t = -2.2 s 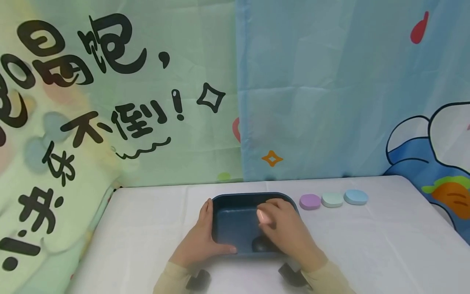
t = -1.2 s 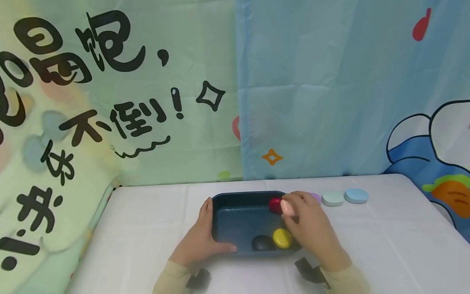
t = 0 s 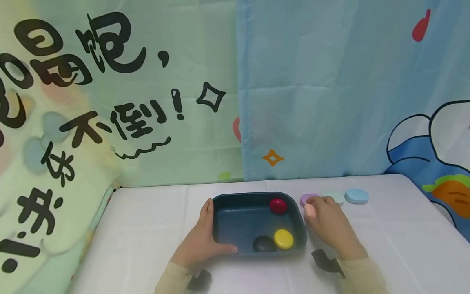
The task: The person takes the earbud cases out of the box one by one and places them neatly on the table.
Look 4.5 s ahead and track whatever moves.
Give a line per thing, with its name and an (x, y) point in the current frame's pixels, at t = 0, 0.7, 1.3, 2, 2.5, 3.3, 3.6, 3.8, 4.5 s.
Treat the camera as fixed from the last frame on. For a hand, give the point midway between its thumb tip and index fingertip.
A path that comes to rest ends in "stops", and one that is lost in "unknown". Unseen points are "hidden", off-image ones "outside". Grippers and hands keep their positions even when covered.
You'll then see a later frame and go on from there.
pink earbud case: (311, 211) (311, 217) (311, 217) (314, 218) stops
black earbud case: (264, 244) (264, 244) (264, 244) (264, 244) (264, 244) (260, 240) (257, 239) stops
right hand: (319, 200) (320, 208) (319, 207) (303, 207) (280, 219) (271, 237) (271, 238) (271, 236) (269, 233)

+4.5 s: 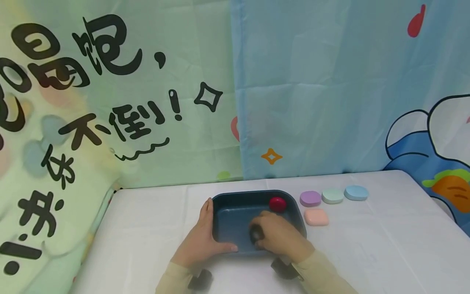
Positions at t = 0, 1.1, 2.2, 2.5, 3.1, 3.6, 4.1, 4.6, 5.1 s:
black earbud case: (257, 234) (272, 219) (300, 213) (309, 210) (325, 207) (335, 209) (338, 213) stops
right hand: (269, 232) (279, 213) (305, 206) (313, 203) (329, 202) (337, 204) (341, 208) (342, 208) (334, 201)

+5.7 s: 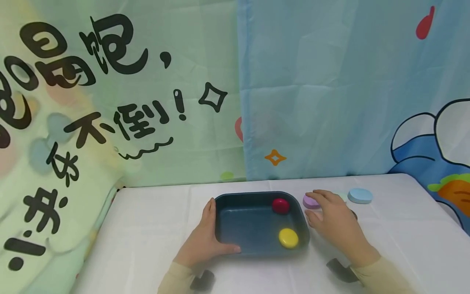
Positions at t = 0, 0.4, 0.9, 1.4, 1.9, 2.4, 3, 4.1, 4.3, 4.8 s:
red earbud case: (281, 206) (281, 206) (281, 206) (276, 208) hidden hidden (273, 215) (299, 212) (307, 213) (322, 223)
right hand: (318, 199) (303, 201) (289, 204) (286, 203) (291, 208) (291, 213) (286, 209) (307, 207) (314, 209) (325, 217)

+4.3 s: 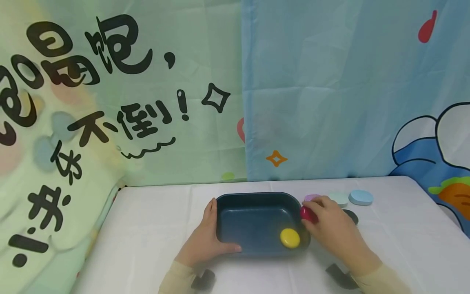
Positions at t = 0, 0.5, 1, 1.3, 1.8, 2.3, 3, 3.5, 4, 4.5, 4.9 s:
red earbud case: (308, 214) (323, 224) (325, 235) (323, 240) (322, 239) (326, 241) stops
right hand: (315, 210) (326, 218) (329, 228) (326, 232) (326, 232) (328, 225) (308, 216) (294, 219) (292, 223) (294, 228) (297, 229)

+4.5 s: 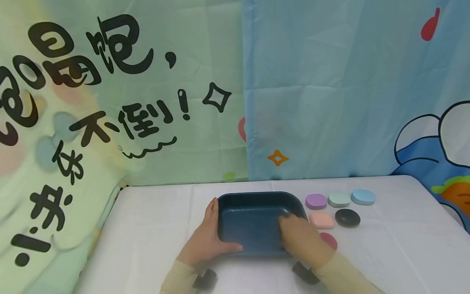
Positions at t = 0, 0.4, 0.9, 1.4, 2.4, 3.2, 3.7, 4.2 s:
yellow earbud case: (284, 236) (284, 236) (281, 231) (282, 226) (304, 223) (329, 228) (341, 233) (346, 237)
right hand: (296, 227) (298, 229) (296, 225) (295, 221) (315, 216) (336, 224) (349, 228) (353, 234)

